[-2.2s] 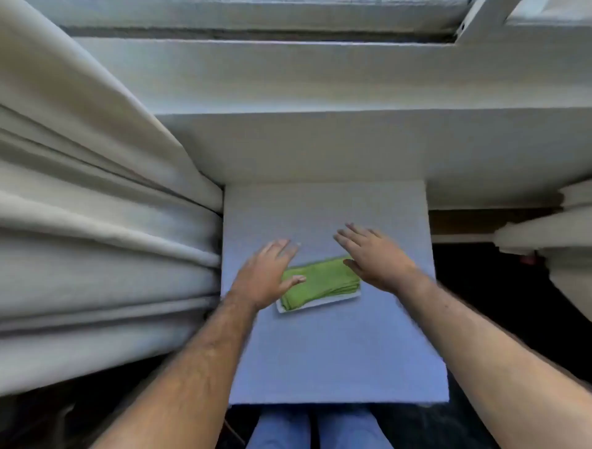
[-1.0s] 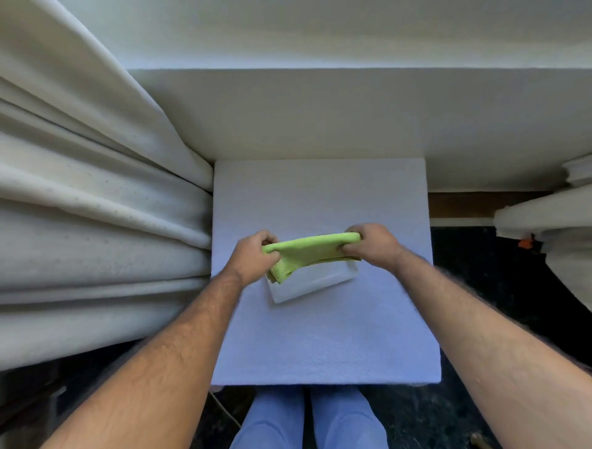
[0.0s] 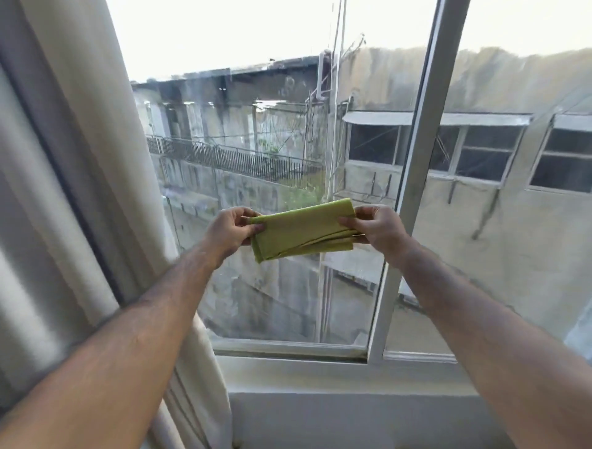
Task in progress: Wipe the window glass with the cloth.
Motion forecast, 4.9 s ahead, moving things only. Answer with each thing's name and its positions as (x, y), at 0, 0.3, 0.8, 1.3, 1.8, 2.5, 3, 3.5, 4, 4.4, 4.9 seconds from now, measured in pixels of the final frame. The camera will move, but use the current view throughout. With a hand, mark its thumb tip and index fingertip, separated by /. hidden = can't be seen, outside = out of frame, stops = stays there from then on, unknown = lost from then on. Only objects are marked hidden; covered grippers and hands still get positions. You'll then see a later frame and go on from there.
folded green cloth: (302, 230) (292, 136) (257, 92) (248, 72) (327, 121) (331, 58) (250, 127) (328, 109) (324, 100) (357, 105) (306, 75)
left hand: (259, 229)/(259, 222) (239, 132)/(243, 120) (231, 46)/(241, 29) (262, 75)/(255, 41) (338, 163)/(354, 128) (345, 95)/(356, 46) (273, 129)/(243, 102) (346, 140)/(345, 99) (337, 137)/(345, 96) (378, 145)/(385, 99) (340, 82)/(311, 42)
right hand: (340, 223)/(343, 221) (337, 133)/(343, 127) (394, 66)/(426, 24) (404, 66)/(456, 23) (407, 65)/(455, 25) (400, 69)/(456, 24) stops

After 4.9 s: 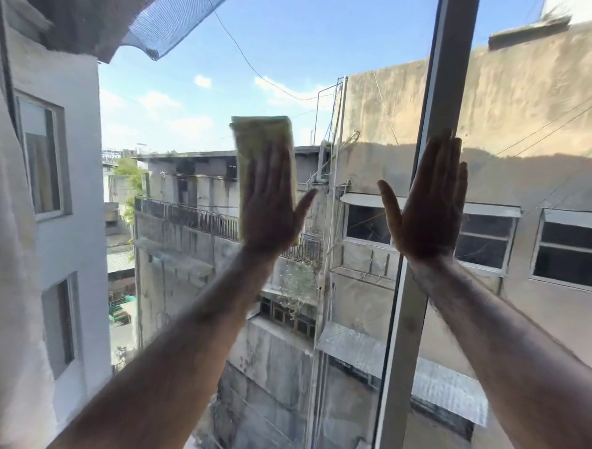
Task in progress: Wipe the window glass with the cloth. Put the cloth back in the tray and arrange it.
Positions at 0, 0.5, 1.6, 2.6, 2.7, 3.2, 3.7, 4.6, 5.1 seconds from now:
folded green cloth: (265, 181) (206, 156) (311, 210) (298, 239) (289, 267) outside outside outside outside
left hand: (313, 187)/(279, 144) (248, 144)/(209, 116) (321, 204)/(326, 175) (271, 215)/(256, 200) (259, 241)/(239, 235) outside outside outside outside
right hand: (386, 176)/(446, 138) (388, 176)/(447, 138) (389, 177)/(446, 139) (316, 285)/(329, 275) (318, 299)/(329, 291) outside outside outside outside

